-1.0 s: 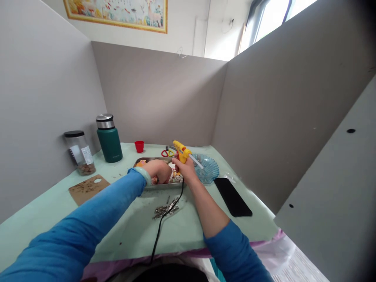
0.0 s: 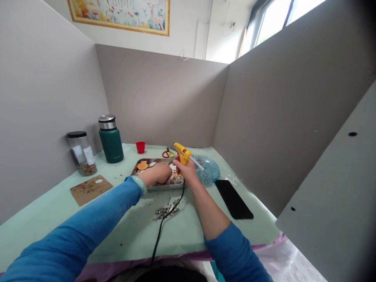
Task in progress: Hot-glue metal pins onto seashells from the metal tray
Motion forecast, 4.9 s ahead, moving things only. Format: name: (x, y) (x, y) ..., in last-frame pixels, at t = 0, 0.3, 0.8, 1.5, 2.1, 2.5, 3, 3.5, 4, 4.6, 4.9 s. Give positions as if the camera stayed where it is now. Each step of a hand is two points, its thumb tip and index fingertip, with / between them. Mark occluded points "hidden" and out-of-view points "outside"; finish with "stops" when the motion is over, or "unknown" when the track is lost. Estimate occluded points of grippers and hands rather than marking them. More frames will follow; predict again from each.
yellow hot glue gun: (183, 154) (183, 153) (183, 154) (179, 154) (178, 156) (177, 156) (176, 156) (172, 159) (169, 163) stops
small greenish-grey seashell: hidden hidden (169, 161) (164, 166) (166, 166) (166, 167) (163, 166) (149, 159) (147, 156) stops
left hand: (162, 181)/(165, 182) (163, 176)/(164, 178) (166, 177)/(167, 178) (164, 170)/(164, 168) (166, 168)/(164, 167) (166, 167)/(165, 167) (164, 166)/(164, 167) (150, 159)/(151, 157) (146, 157)/(147, 154) stops
right hand: (174, 160)/(177, 158) (174, 160)/(177, 158) (174, 160)/(177, 158) (169, 166)/(170, 159) (169, 164)/(171, 161) (168, 165)/(169, 162) (167, 166)/(167, 163) (166, 166)/(165, 167) (163, 169)/(162, 173) stops

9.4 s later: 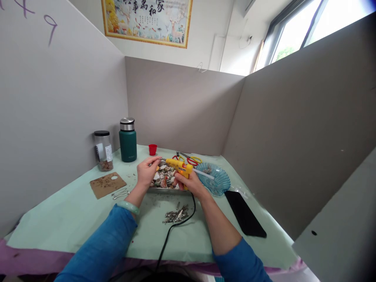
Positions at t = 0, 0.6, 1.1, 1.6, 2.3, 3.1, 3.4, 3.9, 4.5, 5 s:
yellow hot glue gun: (182, 168) (182, 167) (182, 167) (182, 167) (182, 167) (173, 178) stops
small greenish-grey seashell: (161, 160) (161, 160) (161, 160) (161, 160) (161, 160) (162, 163) (171, 167) (172, 168) (167, 172) (168, 171)
silver metal pin: hidden hidden hidden hidden hidden (159, 156) (169, 161) (169, 160) (166, 162) (166, 163)
left hand: (159, 160)/(161, 158) (159, 160)/(161, 158) (159, 160)/(161, 158) (159, 160)/(161, 158) (159, 160)/(160, 158) (162, 156)/(160, 156) (170, 159)/(168, 160) (169, 159)/(168, 159) (166, 161)/(163, 161) (166, 162)/(163, 162)
right hand: (175, 174)/(175, 176) (175, 174)/(175, 176) (175, 174)/(175, 176) (175, 174)/(175, 177) (176, 175)/(175, 177) (176, 173)/(178, 171) (172, 172)/(172, 166) (175, 172)/(174, 168) (170, 175)/(171, 171) (171, 174)/(171, 169)

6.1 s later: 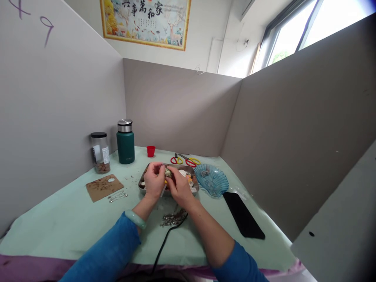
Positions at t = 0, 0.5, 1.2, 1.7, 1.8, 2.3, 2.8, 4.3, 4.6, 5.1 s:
small greenish-grey seashell: (168, 173) (173, 168) stops
silver metal pin: (166, 168) (170, 166) (172, 166) stops
left hand: (163, 166)/(162, 165) (167, 168)/(166, 166) (169, 170)/(171, 169) (170, 172)/(174, 170) (170, 172)/(174, 170) (170, 173)/(175, 171) (170, 172)/(174, 170) stops
right hand: (169, 178)/(166, 167) (175, 172)/(175, 165) (174, 173)/(176, 166) stops

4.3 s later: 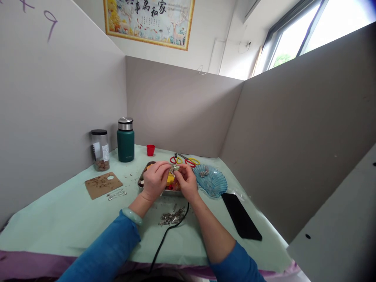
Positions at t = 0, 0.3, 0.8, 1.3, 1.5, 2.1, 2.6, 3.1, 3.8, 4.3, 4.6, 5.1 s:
right hand: (175, 172)/(177, 167) (175, 172)/(177, 167) (175, 173)/(176, 168) (174, 173)/(176, 168) (174, 173)/(176, 168) (185, 166)/(180, 168) (183, 168)/(179, 169) (180, 170)/(179, 165) (177, 171)/(178, 164) (176, 173)/(175, 166) (178, 173)/(176, 167) (180, 171)/(179, 167)

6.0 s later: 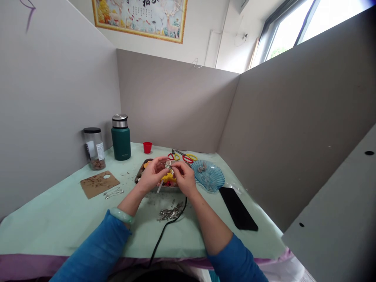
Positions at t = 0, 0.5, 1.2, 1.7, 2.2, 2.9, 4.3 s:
left hand: (170, 169)/(168, 159) (170, 170)/(168, 161) (168, 170)/(168, 162) (168, 171)/(168, 163) (167, 171)/(169, 164) (169, 170)/(169, 162) (170, 171)/(170, 166)

